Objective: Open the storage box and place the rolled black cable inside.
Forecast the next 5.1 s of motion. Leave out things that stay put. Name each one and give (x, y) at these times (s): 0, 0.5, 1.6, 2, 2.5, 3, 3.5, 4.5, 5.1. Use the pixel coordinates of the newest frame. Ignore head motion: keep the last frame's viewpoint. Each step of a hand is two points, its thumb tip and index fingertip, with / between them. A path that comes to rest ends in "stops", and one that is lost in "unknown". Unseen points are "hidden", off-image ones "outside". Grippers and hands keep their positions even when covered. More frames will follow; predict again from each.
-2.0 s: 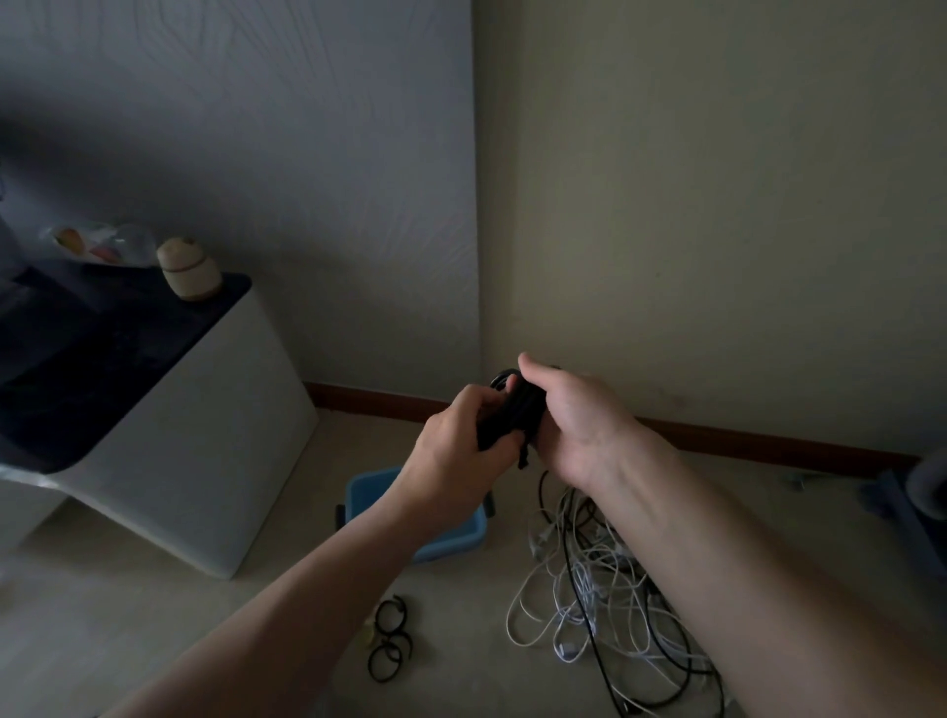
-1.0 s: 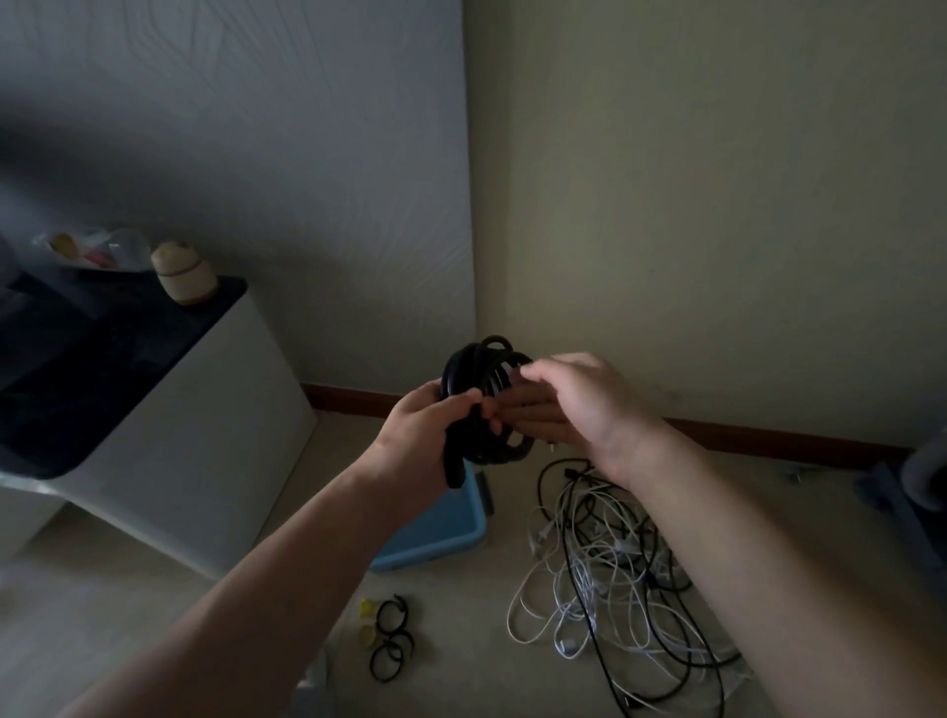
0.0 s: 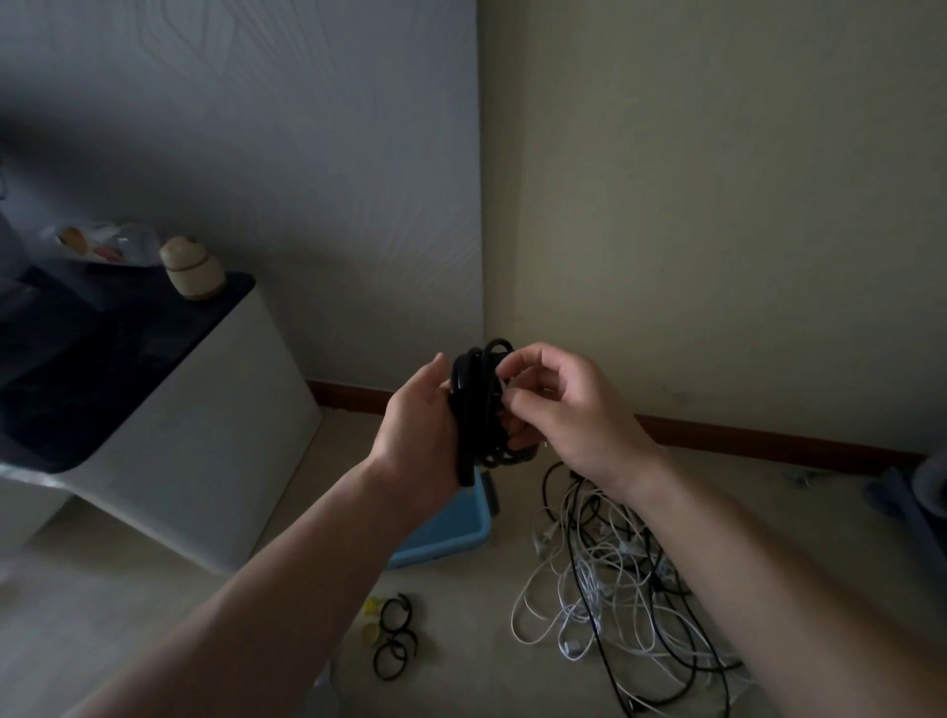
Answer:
thick coiled black cable: (482, 406) (492, 402) (495, 421) (498, 413) (501, 417) (501, 438) (506, 437) (466, 449) (412, 463)
left hand: (451, 360)/(518, 379) (486, 399)/(511, 382) (505, 426)/(507, 402) (511, 418)/(522, 399) (485, 411)/(510, 400) (490, 425)/(509, 414) (487, 410)/(503, 413) (472, 430)/(460, 410) (384, 445)/(340, 450)
right hand: (504, 394)/(500, 382) (509, 384)/(497, 382) (491, 384)/(503, 420) (488, 388)/(501, 409) (480, 396)/(492, 415) (497, 417)/(506, 435) (493, 422)/(523, 430) (447, 410)/(461, 422) (428, 444)/(417, 437)

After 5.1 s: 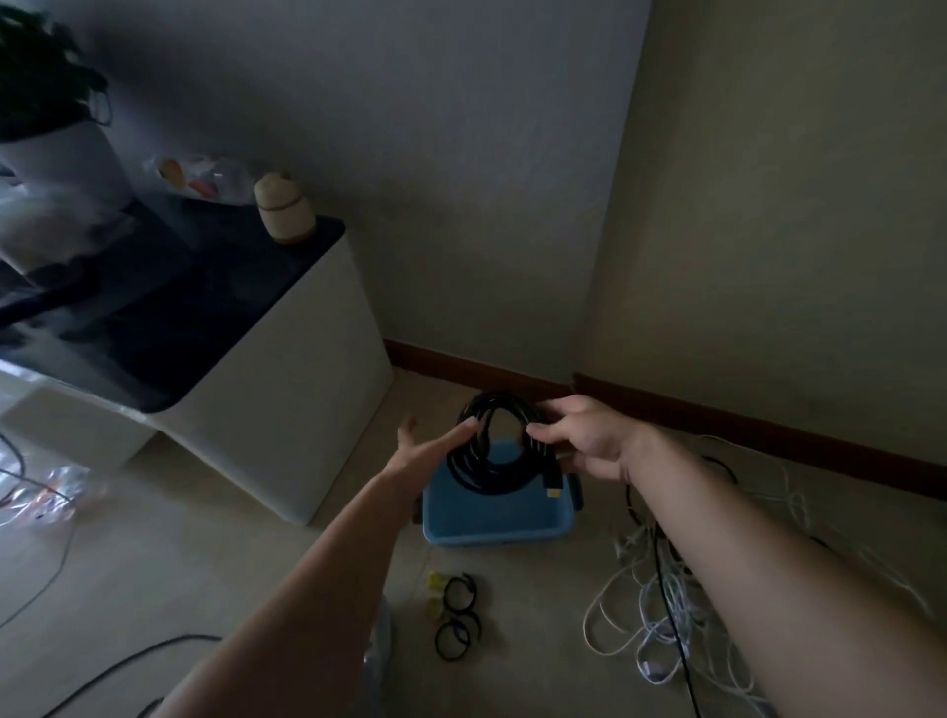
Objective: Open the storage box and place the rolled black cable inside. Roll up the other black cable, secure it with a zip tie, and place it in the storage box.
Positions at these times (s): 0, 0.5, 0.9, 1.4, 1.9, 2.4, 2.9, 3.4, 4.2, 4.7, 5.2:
thick coiled black cable: (500, 446) (493, 473) (493, 498) (505, 498) (525, 509) stops
long thinner black cable: (666, 600) (666, 600) (666, 600) (666, 600) (666, 600) (793, 624) (797, 609) (792, 422) outside (750, 562) (688, 535)
left hand: (479, 425)/(424, 421) (486, 446)/(492, 462) (486, 480)/(469, 480) (486, 480)/(480, 473) (606, 542)/(601, 545) (643, 609)/(667, 599) (657, 579)/(635, 560) (621, 404)/(626, 437) (704, 432)/(646, 453) (693, 506)/(674, 523) (670, 488)/(659, 501)
right hand: (528, 430)/(514, 419) (520, 461)/(505, 462) (515, 485)/(511, 487) (539, 487)/(539, 463) (732, 561)/(720, 549) (709, 652)/(696, 647) (670, 580)/(668, 602) outside outside (785, 578)/(774, 602) (705, 516)/(711, 520)

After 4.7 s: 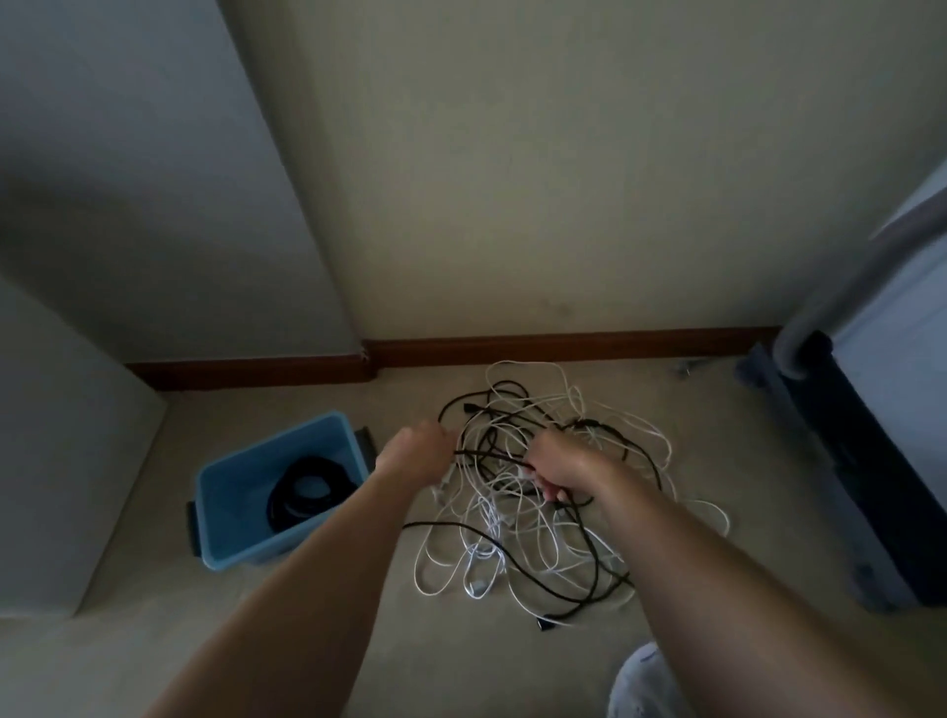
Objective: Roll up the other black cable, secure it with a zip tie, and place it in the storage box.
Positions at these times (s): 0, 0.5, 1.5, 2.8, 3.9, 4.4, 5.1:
long thinner black cable: (511, 462) (494, 482) (455, 319) (396, 392) (445, 361) (365, 372) (448, 385)
left hand: (448, 431)/(442, 453) (457, 420)/(453, 436) (389, 336)/(375, 359) (259, 292)/(318, 295) (300, 299)/(317, 306) (189, 258)/(224, 269) (362, 349)/(471, 472)
right hand: (538, 464)/(535, 487) (501, 433)/(512, 435) (442, 313)/(474, 355) (326, 456)/(289, 463) (427, 389)/(421, 440) (314, 458)/(295, 475) (351, 417)/(467, 361)

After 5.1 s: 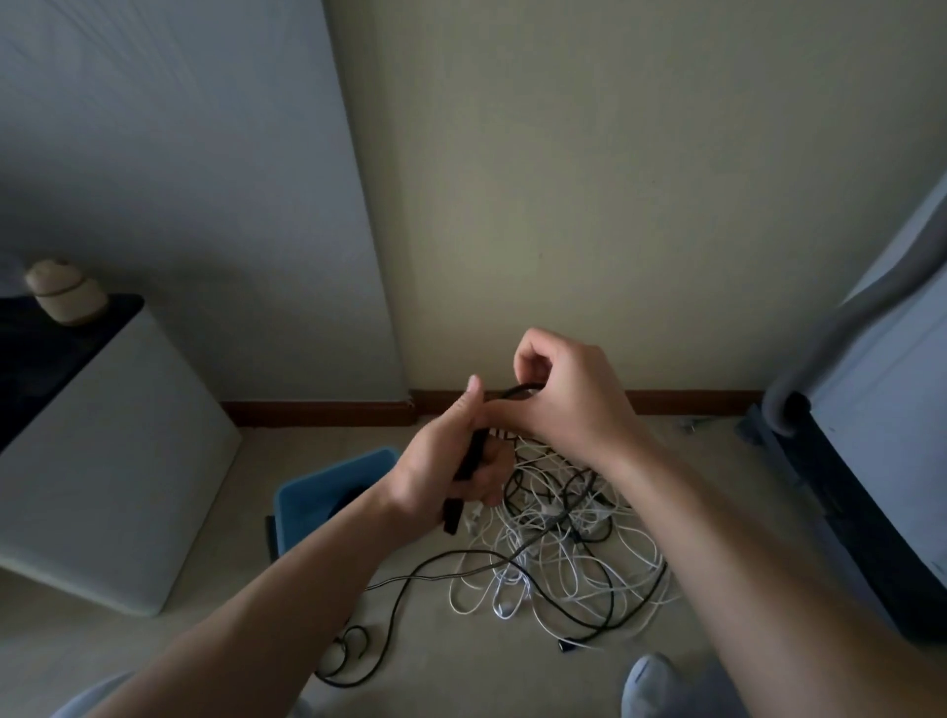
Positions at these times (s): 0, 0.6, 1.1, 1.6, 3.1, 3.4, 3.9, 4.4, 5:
long thinner black cable: (482, 429) (470, 413) (390, 407) (426, 410) (422, 423) (461, 419) (484, 414) (408, 400) (456, 404)
left hand: (478, 373)/(533, 439) (436, 354)/(446, 387) (327, 336)/(358, 338) (414, 352)/(429, 378) (405, 345)/(426, 362) (468, 376)/(478, 434) (485, 378)/(463, 416) (389, 327)/(415, 334) (460, 361)/(475, 411)
right hand: (466, 411)/(529, 384) (494, 388)/(492, 433) (442, 461)/(417, 457) (463, 399)/(474, 416) (446, 431)/(465, 438) (496, 381)/(512, 393) (501, 358)/(497, 390) (441, 449)/(420, 428) (485, 388)/(481, 385)

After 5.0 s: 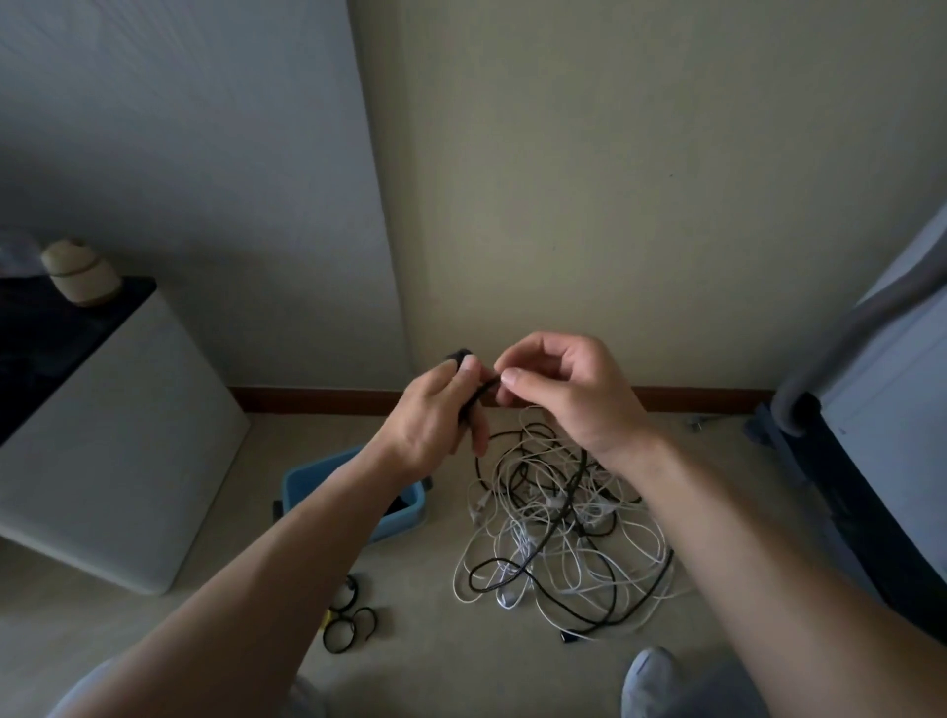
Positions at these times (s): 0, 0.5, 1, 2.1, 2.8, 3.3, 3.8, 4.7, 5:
long thinner black cable: (472, 392) (496, 406) (436, 396) (488, 404) (453, 395) (407, 386) (466, 421) (471, 408) (435, 391)
left hand: (477, 349)/(490, 400) (514, 369)/(488, 408) (431, 322)/(447, 338) (497, 350)/(534, 409) (450, 329)/(460, 356) (397, 323)/(427, 329) (479, 360)/(514, 421) (475, 349)/(469, 386) (422, 318)/(438, 342)
right hand: (501, 377)/(498, 374) (518, 353)/(536, 360) (486, 391)/(477, 427) (510, 356)/(549, 365) (498, 395)/(497, 419) (444, 462)/(429, 443) (465, 427)/(507, 408) (513, 373)/(512, 396) (482, 411)/(468, 422)

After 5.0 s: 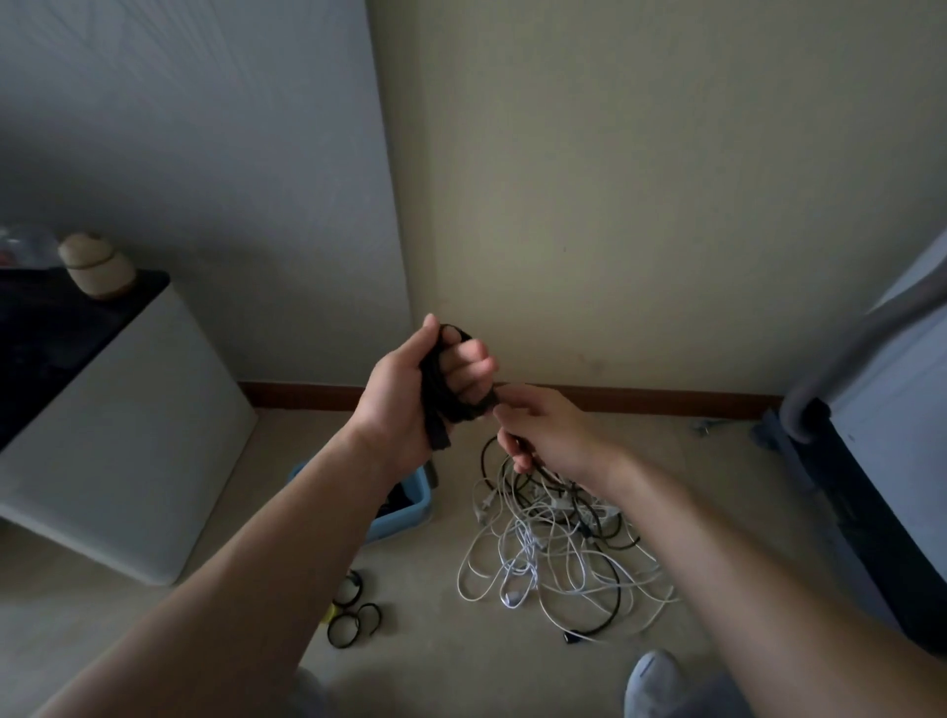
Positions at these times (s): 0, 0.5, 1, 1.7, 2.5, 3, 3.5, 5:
long thinner black cable: (448, 389) (416, 382) (479, 412) (497, 394) (436, 376) (476, 414) (501, 405) (491, 403)
left hand: (437, 317)/(453, 341) (400, 308)/(439, 335) (469, 331)/(510, 427) (494, 342)/(492, 384) (427, 316)/(451, 334) (490, 364)/(500, 428) (512, 355)/(510, 412) (499, 347)/(504, 416)
right hand: (494, 410)/(480, 421) (458, 432)/(458, 443) (501, 381)/(521, 373) (533, 366)/(522, 380) (460, 443)/(469, 468) (501, 377)/(513, 396) (537, 346)/(545, 380) (511, 394)/(505, 378)

